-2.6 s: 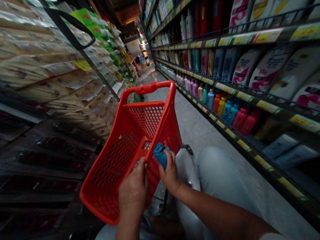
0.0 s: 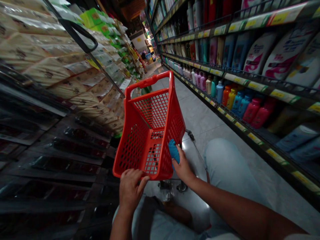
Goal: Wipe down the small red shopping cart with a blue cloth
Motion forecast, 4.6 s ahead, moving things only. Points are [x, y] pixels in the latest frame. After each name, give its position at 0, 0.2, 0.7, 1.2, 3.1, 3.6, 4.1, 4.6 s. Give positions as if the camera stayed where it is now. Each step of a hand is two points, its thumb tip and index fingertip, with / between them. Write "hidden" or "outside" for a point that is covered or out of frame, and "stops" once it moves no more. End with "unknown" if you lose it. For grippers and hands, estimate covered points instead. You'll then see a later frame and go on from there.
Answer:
blue cloth: [174, 151] [171, 167] [185, 162] [181, 168] hidden [202, 147] [198, 135] [192, 127]
left hand: [147, 174]/[146, 179] [152, 171]/[148, 178] [166, 161]/[164, 166] [149, 163]/[149, 167] [167, 161]/[169, 157] [165, 153]/[163, 144] [180, 139]/[176, 133] [149, 134]/[147, 127]
right hand: [174, 160]/[175, 144] [175, 176]/[171, 157] [183, 172]/[185, 154] [181, 173]/[184, 155] unknown

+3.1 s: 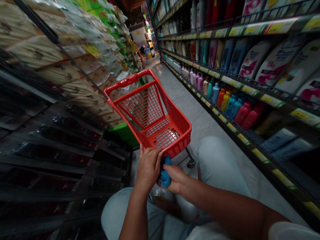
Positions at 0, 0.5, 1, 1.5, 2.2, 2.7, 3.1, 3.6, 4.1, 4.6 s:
small red shopping cart: [149, 119] [153, 120] [150, 118] [146, 120] [135, 125] [133, 129] [133, 133] [135, 128] [137, 125] [139, 125]
blue cloth: hidden [196, 142] [193, 131] [188, 123] [173, 120] [187, 121] [188, 126] [187, 117] [176, 114] [171, 119]
left hand: [162, 153]/[164, 151] [160, 147]/[158, 138] [176, 134]/[172, 128] [146, 127]/[143, 121] [125, 131]/[126, 129] [129, 136]/[129, 135] [130, 139]/[131, 138] [141, 132]/[145, 127] [103, 144]/[101, 137] [97, 140]/[95, 151]

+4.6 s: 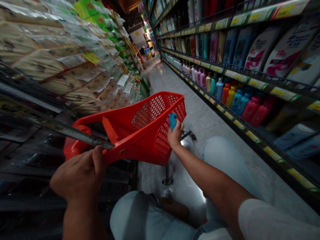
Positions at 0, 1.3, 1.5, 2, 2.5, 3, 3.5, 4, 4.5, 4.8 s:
small red shopping cart: [139, 131] [135, 133] [135, 134] [132, 136] [129, 137] [125, 141] [116, 147] [127, 140] [126, 154] [128, 156]
blue cloth: [173, 121] [155, 150] [156, 152] [164, 157] [165, 154] [173, 159] [167, 137] [154, 153] [166, 138] [159, 138]
left hand: [97, 151]/[97, 161] [97, 152]/[99, 165] [98, 153]/[101, 164] [109, 151]/[111, 161] [88, 169]/[106, 162] [99, 168]/[118, 162] [136, 169]/[145, 147] [60, 176]/[80, 163] [93, 182]/[99, 163] [118, 183]/[107, 166]
right hand: [169, 132]/[173, 120] [159, 160]/[154, 150] [159, 162]/[158, 148] [164, 162]/[168, 149] [164, 161]/[166, 146] [172, 161]/[173, 149] [166, 145]/[164, 129] [177, 155]/[146, 142] [175, 144]/[154, 140] [174, 142]/[150, 136]

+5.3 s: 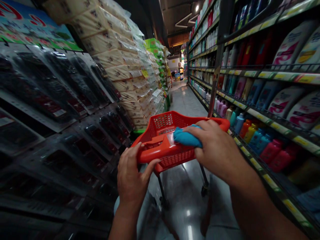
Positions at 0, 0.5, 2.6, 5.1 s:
small red shopping cart: [171, 140] [172, 141] [169, 139] [182, 140]
blue cloth: [187, 137] [180, 147] [200, 131] hidden
left hand: [157, 160]/[141, 143] [159, 163]/[139, 141] [171, 178]/[154, 163] [178, 144]/[177, 136]
right hand: [198, 143]/[183, 133] [190, 154]/[172, 142] [209, 138]/[194, 127] unknown

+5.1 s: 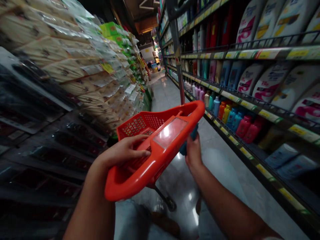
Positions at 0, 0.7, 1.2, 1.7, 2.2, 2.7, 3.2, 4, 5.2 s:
small red shopping cart: [156, 143] [152, 144] [153, 142] [160, 135] [164, 130] [159, 135] [146, 139] [142, 136] [146, 132]
blue cloth: hidden [191, 126] [190, 156] [203, 119] [192, 117] [192, 128] [167, 141] [179, 148] [165, 152]
left hand: [149, 151]/[151, 139] [110, 155]/[133, 165] [151, 147]/[162, 153] [153, 140]/[152, 138] [143, 142]/[144, 144] [146, 150]/[146, 152] [142, 145]/[140, 157] [140, 147]/[137, 156] [145, 142]/[142, 150]

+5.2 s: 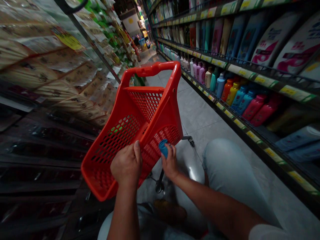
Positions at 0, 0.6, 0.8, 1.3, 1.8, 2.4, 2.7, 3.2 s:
small red shopping cart: [136, 130] [137, 129] [137, 129] [137, 128] [140, 124] [145, 119] [147, 120] [152, 117]
blue cloth: [163, 148] [166, 139] [138, 177] [144, 178] [166, 167] [169, 170] [174, 170] [187, 153]
left hand: [136, 144]/[135, 153] [120, 168]/[117, 189] [124, 167]/[123, 185] [129, 160]/[131, 177] [149, 167]/[152, 153] [139, 165]/[136, 168] [143, 162]/[139, 171] [156, 158]/[155, 156]
right hand: [164, 153]/[166, 143] [161, 149]/[166, 137] [145, 182]/[138, 173] [150, 179]/[147, 168] [165, 175]/[165, 163] [170, 171]/[174, 159] [175, 167]/[180, 156] [186, 154]/[194, 143]

